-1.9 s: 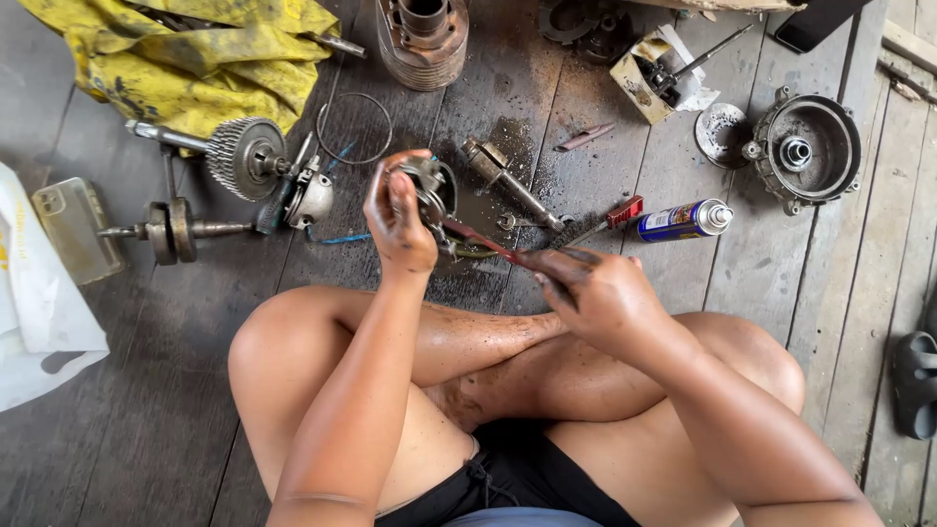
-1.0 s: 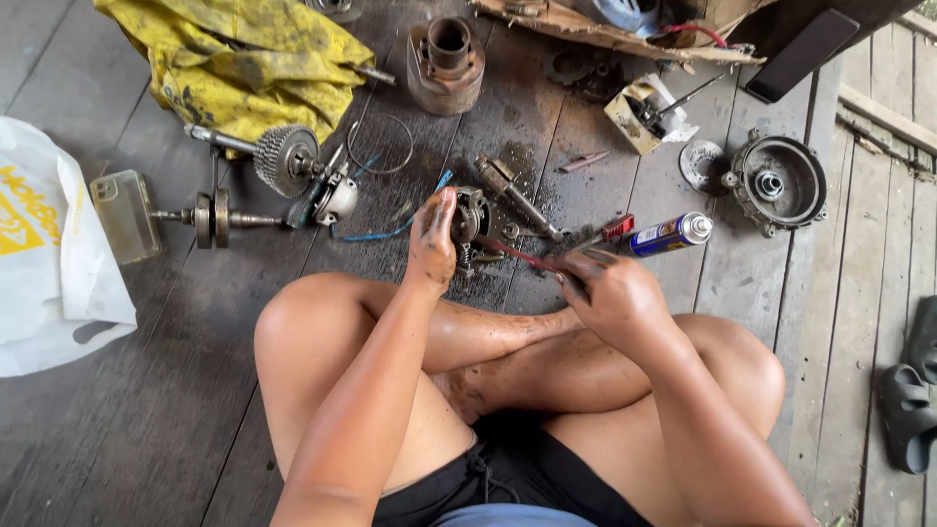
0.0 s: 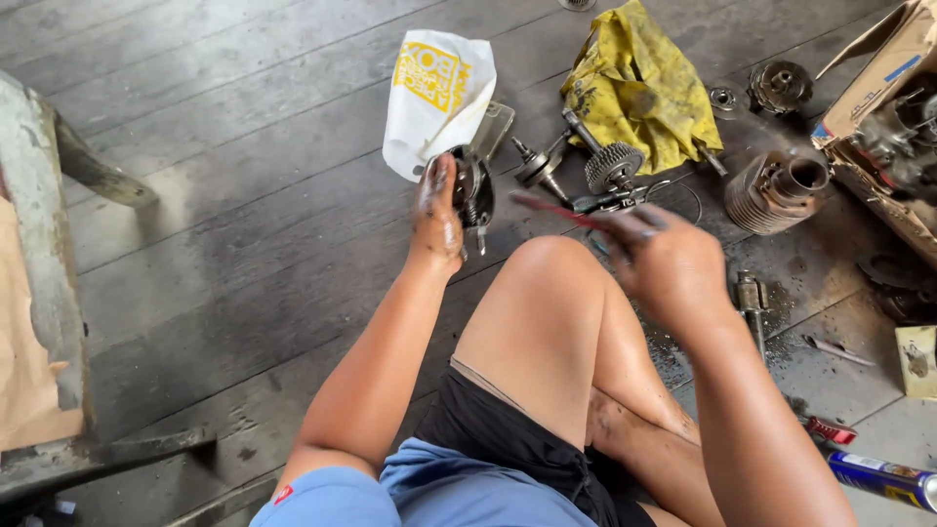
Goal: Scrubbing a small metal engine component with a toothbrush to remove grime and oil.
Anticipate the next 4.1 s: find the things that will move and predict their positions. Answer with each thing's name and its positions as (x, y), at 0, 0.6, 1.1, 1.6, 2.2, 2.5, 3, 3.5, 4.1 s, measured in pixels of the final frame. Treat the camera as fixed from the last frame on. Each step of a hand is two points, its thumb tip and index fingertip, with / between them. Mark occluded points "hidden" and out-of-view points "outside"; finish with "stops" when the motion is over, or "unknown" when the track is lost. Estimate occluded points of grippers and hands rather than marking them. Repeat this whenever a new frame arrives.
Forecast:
small round metal engine component: (470, 187) (537, 190) (505, 188) (501, 195) (504, 200) (499, 197) (509, 203) (504, 198) (512, 209)
red toothbrush: (577, 218) (622, 221) (569, 239) (613, 214) (602, 225) (607, 219) (603, 229) (558, 262) (582, 245)
left hand: (448, 163)/(459, 153) (522, 165)/(539, 160) (495, 166)/(509, 156) (519, 183)/(512, 160) (529, 205)/(516, 170) (521, 199)/(509, 169) (540, 218)/(528, 179) (536, 204)/(519, 178) (513, 180)/(519, 191)
right hand: (611, 241)/(600, 220) (661, 249)/(644, 223) (603, 256)/(598, 246) (643, 226)/(637, 219) (639, 235)/(633, 227) (638, 230)/(631, 224) (637, 237)/(640, 230) (586, 258)/(587, 256) (615, 244)/(613, 241)

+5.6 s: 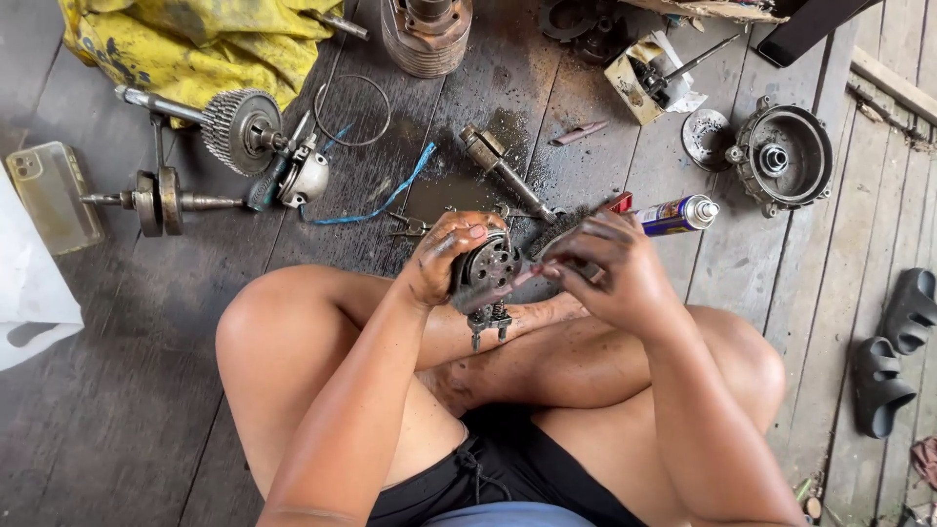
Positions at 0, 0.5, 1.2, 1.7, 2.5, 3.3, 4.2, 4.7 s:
small round metal engine component: (490, 265) (507, 258) (519, 249) (516, 261) (481, 233) (494, 237) (498, 244) (497, 248)
red toothbrush: (521, 278) (512, 250) (508, 271) (494, 285) (568, 230) (573, 208) (566, 234) (566, 235)
left hand: (484, 246)/(495, 237) (483, 221)/(504, 229) (489, 225)/(507, 230) (501, 222)/(518, 237) (474, 214)/(479, 227) (482, 217)/(492, 230) (494, 237)/(494, 229) (491, 235)/(500, 235)
right hand: (544, 268)/(548, 260) (497, 276)/(527, 222) (504, 274)/(539, 234) (498, 290)/(533, 235) (589, 226)/(584, 239) (601, 215)/(611, 213) (600, 242)/(600, 241) (600, 237)/(605, 235)

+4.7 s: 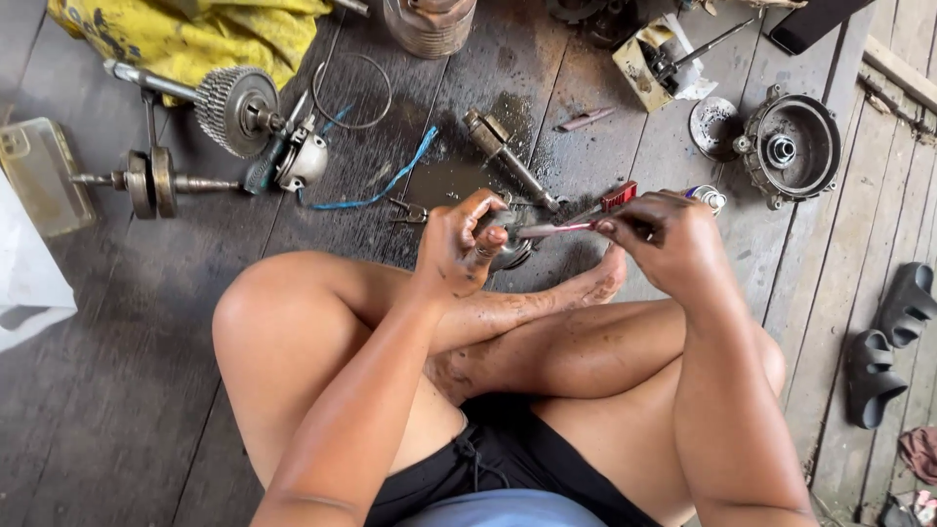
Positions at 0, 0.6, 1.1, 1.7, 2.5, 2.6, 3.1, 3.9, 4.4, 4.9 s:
small round metal engine component: (507, 239) (494, 227) (493, 226) (494, 223) (495, 237) (491, 243) (472, 223) (469, 225) (467, 221) (462, 219)
red toothbrush: (575, 227) (597, 211) (597, 210) (596, 201) (576, 238) (565, 236) (541, 241) (530, 240) (508, 276) (511, 236)
left hand: (502, 225)/(509, 225) (499, 201)/(484, 214) (486, 199)/(480, 213) (483, 192)/(481, 226) (487, 201)/(492, 222) (487, 201)/(494, 226) (453, 194)/(461, 219) (454, 190)/(456, 215) (452, 193)/(451, 216) (446, 186)/(443, 210)
right hand: (611, 230)/(615, 228) (628, 214)/(642, 215) (625, 210)/(642, 214) (620, 209)/(635, 202) (594, 236)/(604, 241) (592, 231)/(601, 237) (567, 245)/(597, 282) (547, 248)/(567, 273) (516, 291)/(547, 333) (531, 252)/(543, 264)

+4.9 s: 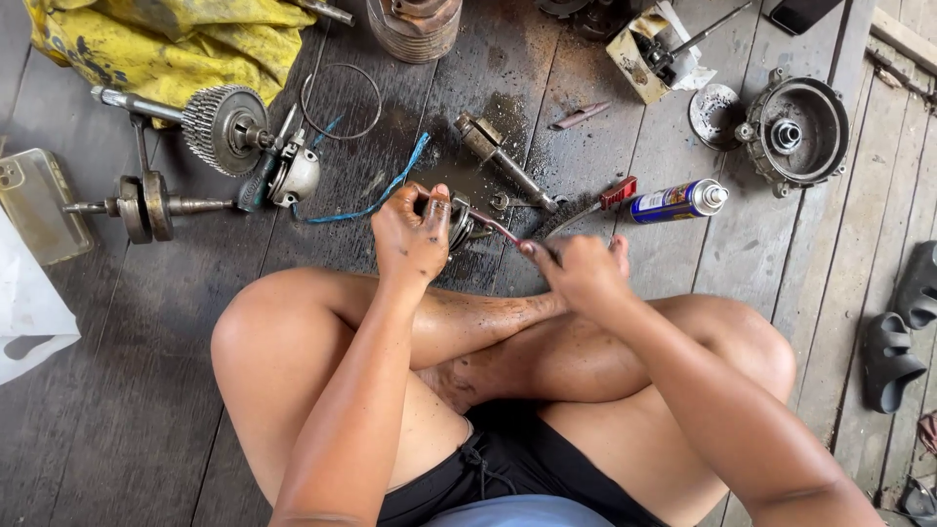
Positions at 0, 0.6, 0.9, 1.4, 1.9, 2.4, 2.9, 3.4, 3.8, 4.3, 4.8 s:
small round metal engine component: (455, 221) (430, 210) (462, 213) (449, 208) (462, 225) (458, 225) (467, 251) (458, 219) (491, 223) (446, 193) (455, 182)
red toothbrush: (508, 234) (593, 212) (544, 211) (564, 194) (585, 211) (603, 180) (520, 236) (512, 246) (529, 205) (547, 206) (516, 207)
left hand: (436, 189)/(435, 213) (414, 180)/(426, 203) (433, 175)/(439, 175) (436, 168)/(456, 173) (451, 203)/(454, 214) (456, 207)/(454, 208) (437, 209)/(477, 202) (428, 194)/(441, 200) (457, 199)/(478, 197) (394, 180)/(429, 169) (422, 173)/(434, 162)
right hand: (528, 250)/(542, 260) (602, 227)/(636, 237) (556, 225)/(563, 237) (580, 211)/(586, 229) (599, 217)/(596, 235) (619, 196)/(619, 221) (545, 248)/(538, 269) (531, 242)/(545, 281) (541, 229)/(554, 233) (563, 236)/(555, 224) (541, 243)/(535, 229)

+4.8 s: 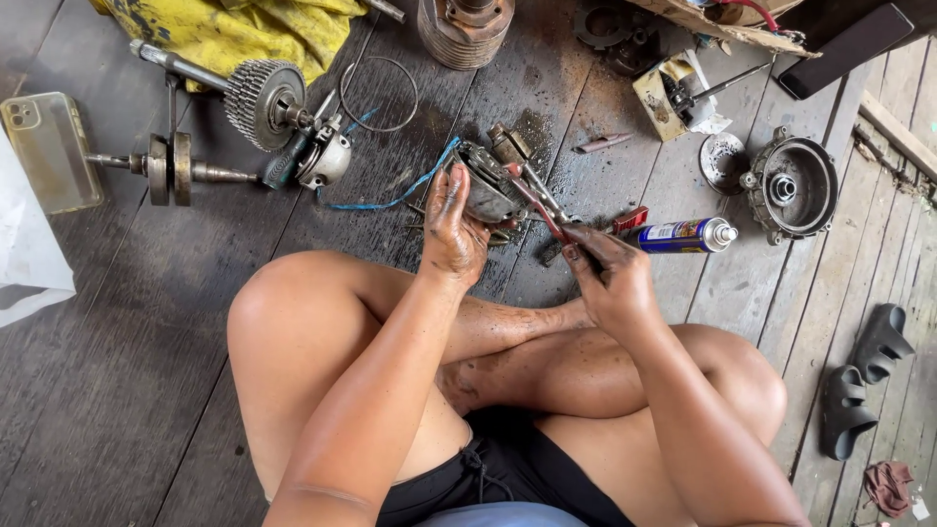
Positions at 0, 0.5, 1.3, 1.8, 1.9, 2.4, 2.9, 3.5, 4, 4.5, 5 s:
small round metal engine component: (489, 186) (456, 175) (476, 205) (483, 203) (472, 200) (475, 205) (483, 210) (485, 225) (495, 224) stops
red toothbrush: (549, 218) (557, 233) (551, 242) (573, 229) (598, 218) (554, 232) (569, 218) (554, 223) (551, 234) (553, 233) (553, 242)
left hand: (459, 172)/(470, 165) (426, 151)/(437, 147) (463, 163)/(455, 171) (472, 164)/(468, 176) (460, 161)/(455, 174) (467, 176)/(453, 178) (465, 179)/(471, 174) (472, 185)/(481, 177) (502, 196)/(499, 188) (479, 206)/(487, 200) (487, 196)/(492, 190)
right hand: (569, 256)/(564, 241) (588, 260)/(581, 248) (589, 245)/(585, 240) (593, 246)/(588, 236) (624, 244)/(617, 229) (580, 248)/(572, 238) (594, 232)/(589, 223) (578, 238)/(573, 233) (581, 245)/(582, 242) (583, 246)/(583, 230) (582, 248)/(575, 239)

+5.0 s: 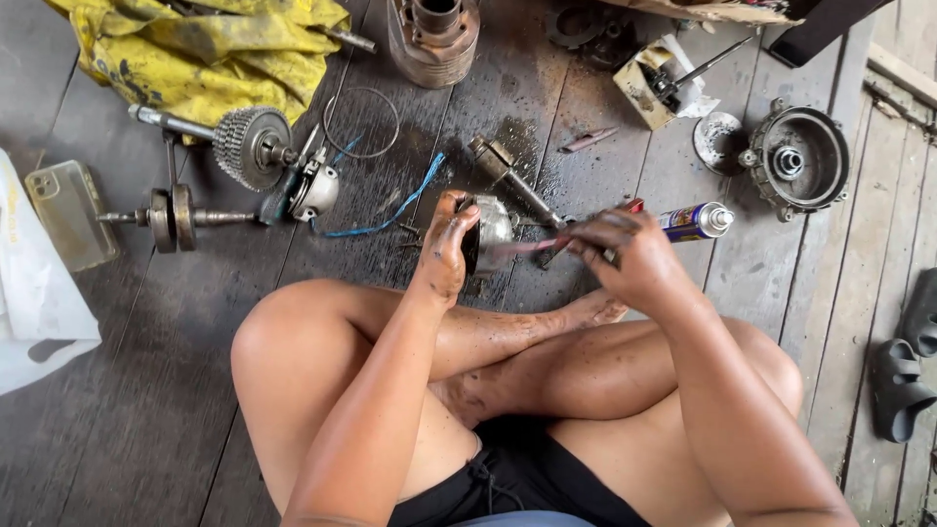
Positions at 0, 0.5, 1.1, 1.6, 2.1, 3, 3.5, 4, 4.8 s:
small round metal engine component: (489, 234) (489, 243) (487, 246) (491, 254) (497, 256) (503, 282) (504, 273) (509, 278) (489, 241)
red toothbrush: (545, 244) (553, 245) (568, 226) (559, 232) (562, 246) (575, 242) (589, 222) (592, 193) (563, 251)
left hand: (472, 207)/(479, 201) (483, 205)/(489, 216) (483, 218)/(493, 225) (495, 218)/(498, 216) (498, 217)/(508, 215) (522, 261)/(527, 253) (526, 246)/(524, 242) (529, 255)/(528, 246) (470, 208)/(501, 191)
right hand: (574, 246)/(567, 238) (579, 250)/(571, 245) (600, 242)/(596, 235) (593, 253)/(588, 242) (590, 259)/(584, 258) (589, 243)/(598, 232) (609, 222)/(625, 220) (610, 204)/(627, 198) (581, 249)/(592, 250)

